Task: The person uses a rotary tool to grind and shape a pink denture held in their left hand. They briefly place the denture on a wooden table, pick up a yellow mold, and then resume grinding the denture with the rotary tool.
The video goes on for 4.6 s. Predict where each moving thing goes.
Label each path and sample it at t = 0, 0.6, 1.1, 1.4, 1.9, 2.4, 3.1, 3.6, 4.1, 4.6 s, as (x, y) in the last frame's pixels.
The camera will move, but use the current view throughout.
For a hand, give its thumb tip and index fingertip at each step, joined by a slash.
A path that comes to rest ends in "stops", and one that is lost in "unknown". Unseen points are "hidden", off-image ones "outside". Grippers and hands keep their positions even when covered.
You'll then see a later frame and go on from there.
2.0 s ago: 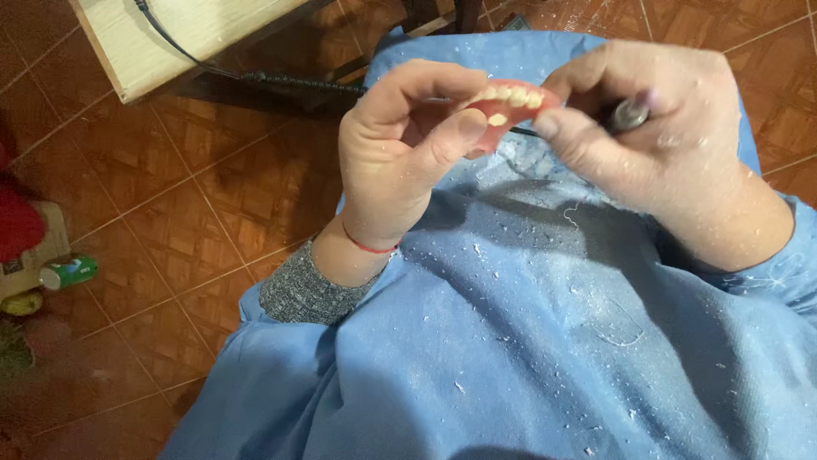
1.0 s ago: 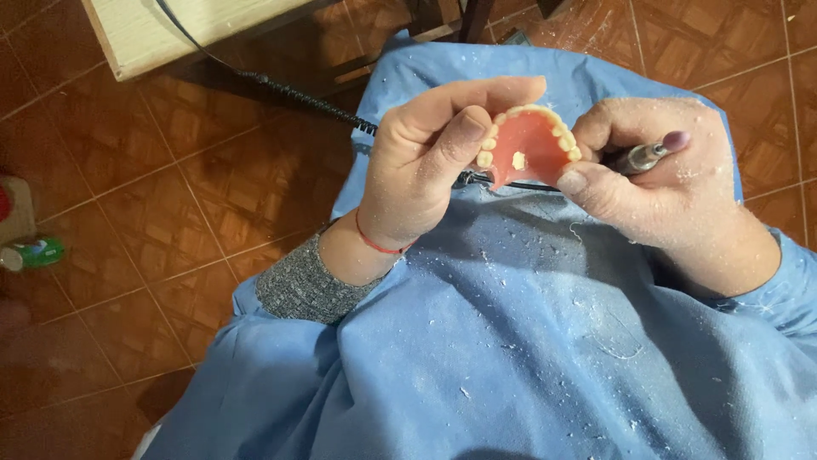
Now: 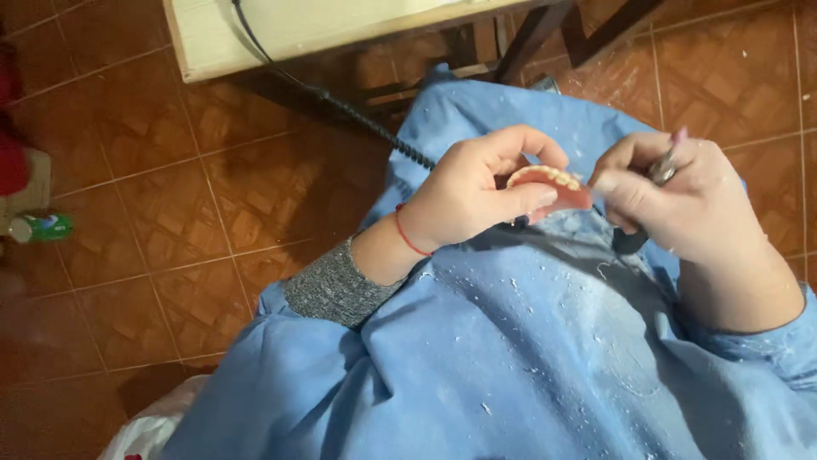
pink upper denture: (551, 190) (505, 135) (541, 158) (548, 166) (534, 167) (535, 176) (535, 175) (532, 171) stops
corded rotary tool: (651, 185) (640, 183) (622, 164) (647, 140) (596, 173) (578, 170) (574, 172) (572, 166) stops
left hand: (546, 195)/(556, 171) (519, 191)/(526, 84) (561, 226)/(570, 115) (563, 229)/(576, 112) (541, 215)/(566, 110) (546, 215)/(578, 112) (541, 209)/(577, 119) (538, 204)/(579, 114) (536, 199)/(578, 111) (536, 197)/(576, 110)
right hand: (601, 179)/(604, 189) (647, 146)/(600, 147) (586, 179)/(596, 156) (590, 146)/(588, 145) (562, 197)/(593, 173) (555, 195)/(574, 164) (554, 197)/(567, 168) (551, 187)/(564, 164) (549, 183)/(563, 161) (548, 180)/(565, 160)

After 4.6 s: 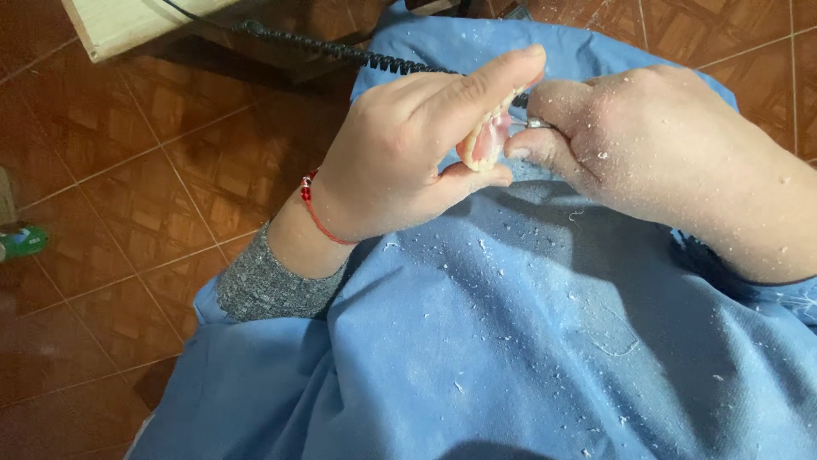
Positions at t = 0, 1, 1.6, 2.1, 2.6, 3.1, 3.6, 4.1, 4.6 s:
right hand: (517, 147)/(536, 121) (511, 146)/(534, 125) (509, 142)/(528, 120) (508, 140)/(536, 124) (511, 151)/(527, 118) (511, 148)/(527, 116) (507, 152)/(529, 115) (507, 143)/(528, 99) (507, 144)/(536, 112)

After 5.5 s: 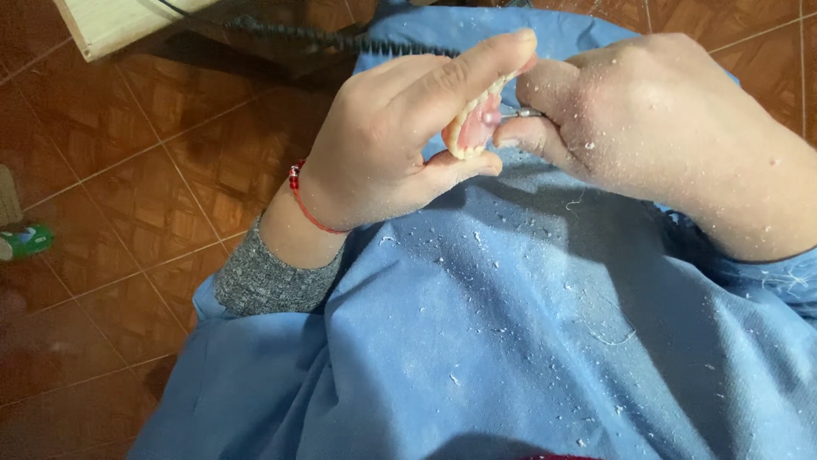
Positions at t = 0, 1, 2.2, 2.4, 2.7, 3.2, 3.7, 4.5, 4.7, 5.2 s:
pink upper denture: (475, 123) outside outside outside outside outside outside outside outside outside
corded rotary tool: (527, 112) (589, 129) outside stops
left hand: (498, 164)/(511, 54) (242, 12)/outside outside outside outside outside outside outside outside outside
right hand: (501, 138)/(542, 99) (560, 112)/(554, 107) outside outside outside (465, 14)/outside outside outside outside outside

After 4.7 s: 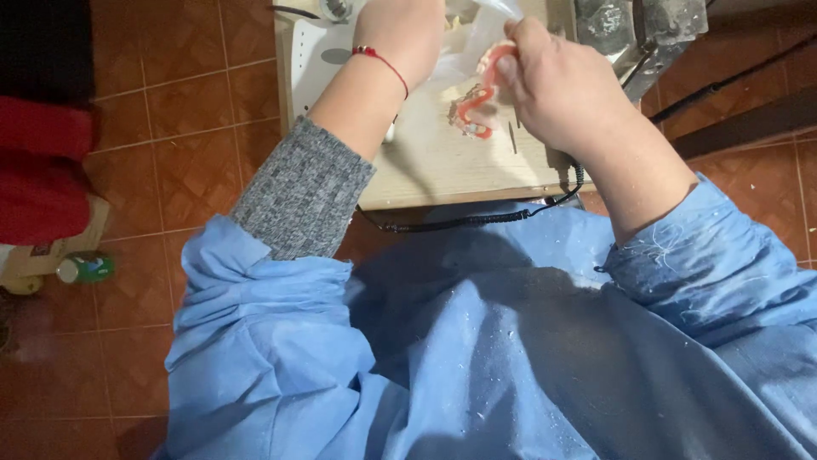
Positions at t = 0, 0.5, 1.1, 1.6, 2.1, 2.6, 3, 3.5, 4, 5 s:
pink upper denture: (497, 63) (476, 94) (475, 103) (488, 101) (529, 79) (633, 177) (625, 209) (659, 233) (637, 240) (623, 287)
yellow dental mold: hidden (451, 36) (448, 51) (447, 37) (428, 6) (511, 159) (549, 193) (571, 211) (580, 212) (610, 255)
clear plastic bag: (470, 38) (470, 41) (467, 53) (472, 43) (459, 56) (459, 56) hidden hidden hidden hidden
left hand: (426, 15)/(424, 20) (434, 59)/(429, 30) (437, 27)/(442, 23) (434, 37)/(443, 22) outside (500, 136)/(513, 126) (533, 192)/(551, 154) (555, 250)/(581, 181) (569, 248)/(591, 181) (591, 306)/(613, 239)
right hand: (505, 58)/(517, 32) (482, 94)/(483, 39) (480, 104)/(494, 83) (493, 102)/(502, 72) (528, 78)/(527, 54) (627, 169)/(629, 160) (627, 202)/(630, 182) (661, 229)/(664, 214) (622, 231)/(649, 215) (607, 302)/(646, 225)

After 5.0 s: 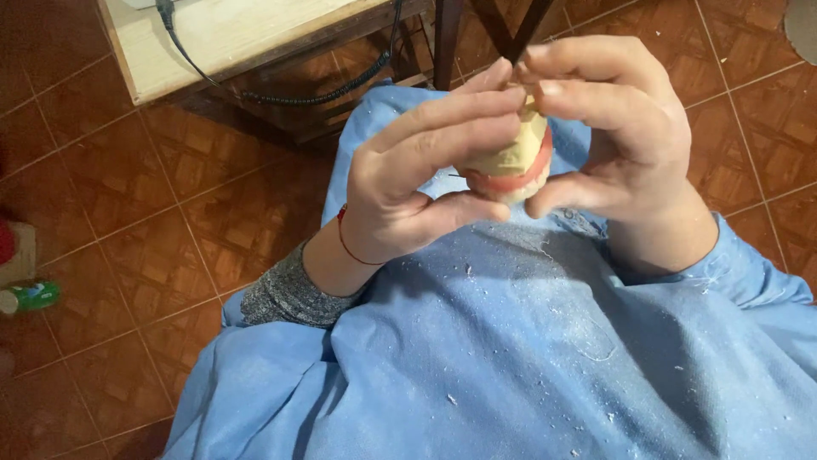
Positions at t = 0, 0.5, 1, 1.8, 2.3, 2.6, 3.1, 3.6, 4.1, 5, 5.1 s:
pink upper denture: (513, 181) (517, 187) (504, 171) (491, 140) (499, 119) (508, 116) (508, 110) (498, 111) (487, 104) (500, 96) (503, 98)
yellow dental mold: (517, 144) (519, 151) (514, 136) (512, 121) (499, 84) (506, 87) (509, 82) (502, 82) (506, 77) (531, 114) (533, 117)
left hand: (509, 214)/(510, 122) (516, 216)/(521, 142) (504, 205)/(510, 126) (489, 133)/(493, 83) (502, 110)/(479, 69) (505, 101)/(479, 58) (514, 103)/(483, 60) (503, 95)/(482, 61) (496, 98)/(494, 51) (447, 102)/(447, 35) (448, 95)/(451, 32)
right hand: (522, 204)/(548, 92) (552, 205)/(543, 112) (521, 188)/(538, 101) (496, 160)/(526, 101) (508, 147)/(562, 36) (528, 125)/(556, 54) (526, 123)/(541, 71) (514, 128)/(543, 64) (510, 147)/(546, 71) (541, 138)/(559, 37) (577, 106)/(553, 60)

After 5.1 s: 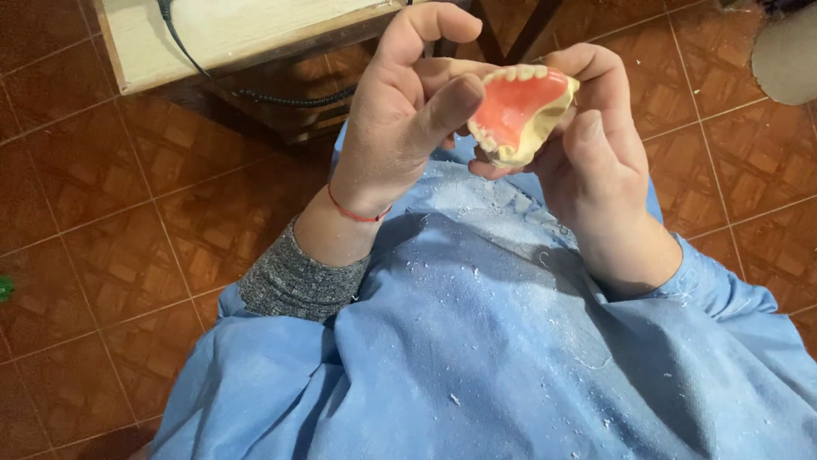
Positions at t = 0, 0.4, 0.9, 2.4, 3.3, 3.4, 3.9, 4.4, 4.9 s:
pink upper denture: (513, 105) (519, 107) (524, 164) (553, 152) (534, 130) (534, 130) (526, 134) (524, 122) (523, 123)
yellow dental mold: (541, 124) (519, 84) (532, 124) (536, 137) (490, 110) (489, 109) (528, 98) (528, 88) (529, 91)
left hand: (463, 98)/(464, 37) (475, 121)/(487, 60) (517, 157)/(520, 95) (523, 129)/(568, 105) (526, 134)/(516, 91) (528, 134)/(518, 90) (532, 117)/(516, 80) (539, 104)/(523, 73) (532, 102)/(523, 76)
right hand: (585, 116)/(561, 71) (560, 129)/(563, 93) (526, 157)/(550, 89) (558, 141)/(543, 72) (585, 136)/(547, 117) (566, 129)/(547, 106) (537, 102)/(557, 68) stops

